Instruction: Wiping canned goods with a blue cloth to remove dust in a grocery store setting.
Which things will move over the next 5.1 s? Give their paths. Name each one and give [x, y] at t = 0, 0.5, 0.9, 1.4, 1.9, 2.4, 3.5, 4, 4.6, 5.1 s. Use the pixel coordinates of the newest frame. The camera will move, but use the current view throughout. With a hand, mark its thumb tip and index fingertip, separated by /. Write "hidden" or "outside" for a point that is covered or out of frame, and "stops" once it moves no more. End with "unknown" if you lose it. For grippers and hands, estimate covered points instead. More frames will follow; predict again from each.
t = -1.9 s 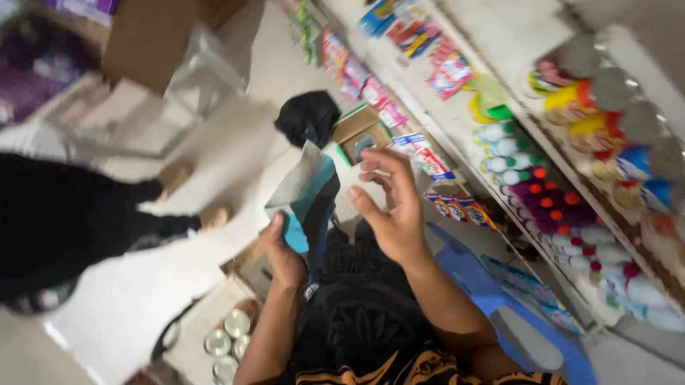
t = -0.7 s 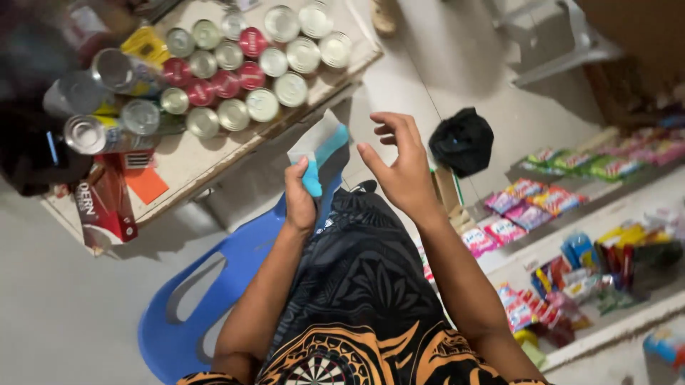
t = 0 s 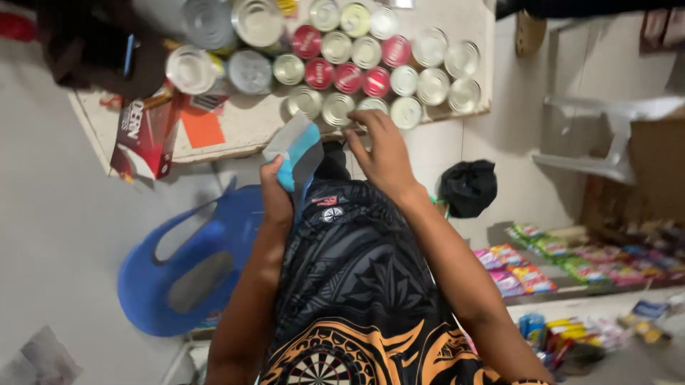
blue and gray cloth: [296, 153] [254, 118] [228, 118] [242, 128] [492, 181] outside outside outside outside outside
green can with pull-tab lid: [249, 73] [249, 73] [249, 73] [294, 62] [521, 220] outside outside outside outside outside
left hand: [279, 155]/[287, 147] [235, 109]/[245, 119] [212, 111]/[222, 118] [211, 145]/[220, 130] [472, 211]/[522, 175] outside outside outside outside outside
right hand: [345, 131]/[348, 115] [289, 72]/[302, 55] [265, 76]/[292, 66] [292, 86]/[312, 89] [452, 225]/[526, 237] outside outside outside outside outside

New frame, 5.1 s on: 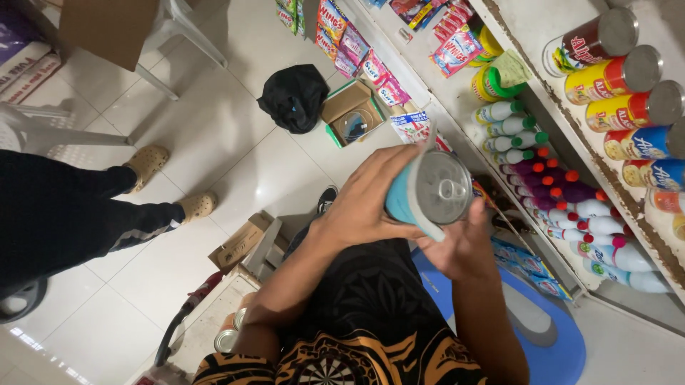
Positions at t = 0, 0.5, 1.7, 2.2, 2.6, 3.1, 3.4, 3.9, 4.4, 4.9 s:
blue and gray cloth: [405, 195] [416, 188] [423, 188] [441, 187] [436, 189] [421, 195] [415, 199] [408, 205] [409, 211] [412, 211]
green can with pull-tab lid: [438, 188] [448, 195] [453, 192] [467, 191] [463, 194] [450, 200] [443, 203] [437, 210] [437, 213] [441, 221]
left hand: [432, 235]/[417, 147] [450, 237]/[445, 150] [446, 228]/[410, 205] [438, 234]/[432, 204] [442, 226]/[428, 204] [447, 238]/[455, 156] [443, 245]/[452, 159] [441, 250]/[450, 168] [443, 252]/[452, 169] [441, 255]/[453, 174]
right hand: [476, 202]/[426, 172] [475, 216]/[446, 183] [479, 209]/[448, 167] [493, 203]/[462, 169] [491, 211]/[456, 173] [471, 221]/[442, 181] [464, 223]/[435, 185] [458, 226]/[429, 189] [462, 227]/[428, 198] [452, 238]/[435, 197]

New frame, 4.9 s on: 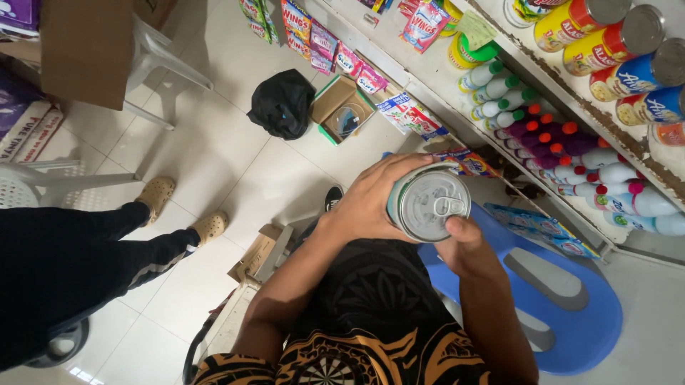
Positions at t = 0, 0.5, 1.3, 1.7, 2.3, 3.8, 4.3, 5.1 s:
blue and gray cloth: [393, 203] [407, 221] [413, 238] [406, 219] [402, 242] [398, 222] [404, 213] [405, 204]
green can with pull-tab lid: [431, 205] [446, 220] [456, 241] [449, 214] [447, 237] [441, 215] [448, 207] [449, 200]
left hand: [432, 240]/[426, 157] [438, 261]/[452, 174] [439, 273]/[457, 191] [451, 249]/[435, 168] [435, 280]/[443, 189] [441, 256]/[423, 164] [445, 240]/[414, 186] [407, 232]/[412, 168]
right hand: [449, 219]/[427, 180] [441, 226]/[432, 197] [468, 236]/[445, 206] [489, 225]/[443, 189] [480, 231]/[447, 214] [502, 224]/[430, 188] [486, 226]/[439, 186] [488, 217]/[451, 170]

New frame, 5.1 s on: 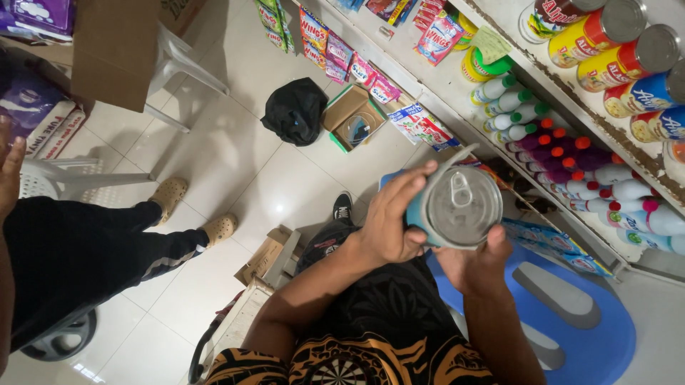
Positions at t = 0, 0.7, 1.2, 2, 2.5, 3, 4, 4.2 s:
blue and gray cloth: [418, 209] [413, 246] [425, 222] [433, 225] [434, 213] [423, 214] stops
green can with pull-tab lid: [462, 206] [444, 226] [457, 216] [468, 226] [465, 212] [455, 207] stops
left hand: [420, 237]/[426, 174] [390, 229]/[444, 178] [421, 239]/[449, 171] [436, 234]/[459, 177] [446, 242]/[457, 169] [427, 231]/[450, 166] [427, 227]/[449, 166] [427, 225]/[448, 165]
right hand: [502, 225]/[464, 177] [487, 231]/[439, 198] [466, 229]/[452, 191] [488, 228]/[458, 199] [496, 209]/[457, 182] [479, 220]/[450, 181] stops

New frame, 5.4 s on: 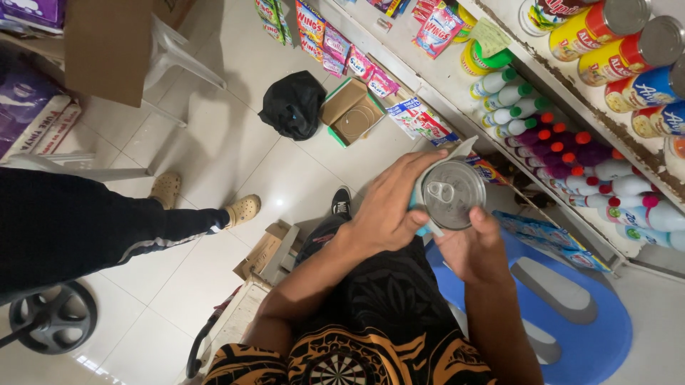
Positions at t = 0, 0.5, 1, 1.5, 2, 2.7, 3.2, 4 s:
blue and gray cloth: [417, 201] [419, 214] [429, 210] [418, 213] [400, 198] [425, 198] [423, 212] [413, 200]
green can with pull-tab lid: [452, 195] [452, 209] [466, 203] [456, 209] [436, 189] [464, 193] [460, 208] [447, 190]
left hand: [422, 221]/[442, 151] [426, 223]/[453, 163] [428, 218]/[460, 158] [446, 260]/[452, 158] [447, 233]/[423, 147] [450, 233]/[443, 145] [449, 256]/[448, 162] [450, 231]/[429, 150]
right hand: [475, 206]/[449, 170] [469, 221]/[447, 180] [484, 213]/[463, 176] [482, 212]/[442, 184] [460, 209]/[436, 175] [495, 202]/[463, 163] [482, 218]/[450, 188] [487, 187]/[443, 168]

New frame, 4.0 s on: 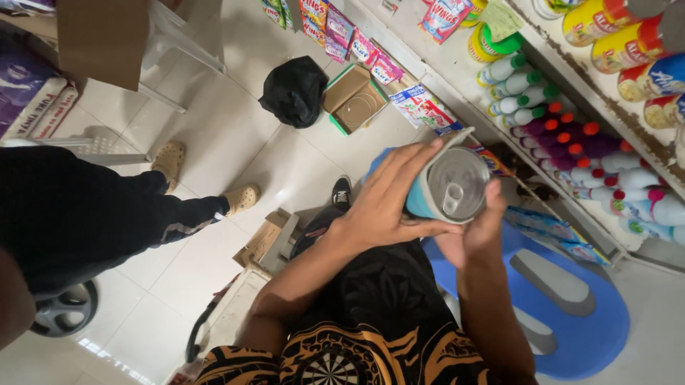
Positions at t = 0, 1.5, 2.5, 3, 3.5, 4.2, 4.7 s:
blue and gray cloth: [421, 195] [430, 191] [466, 163] [484, 138] [504, 162] [514, 185] [505, 184]
green can with pull-tab lid: [455, 185] [456, 178] [490, 147] [520, 135] [536, 160] [539, 176] [538, 176]
left hand: [457, 228]/[439, 143] [479, 209]/[443, 133] [508, 181]/[473, 108] [507, 182]/[490, 97] [538, 219]/[533, 125] [529, 229]/[539, 139] [526, 213]/[541, 134]
right hand: [496, 182]/[450, 161] [467, 177]/[457, 195] [511, 143]/[477, 140] [562, 122]/[507, 113] [567, 159]/[527, 131] [549, 185]/[518, 149] [554, 176]/[523, 150]

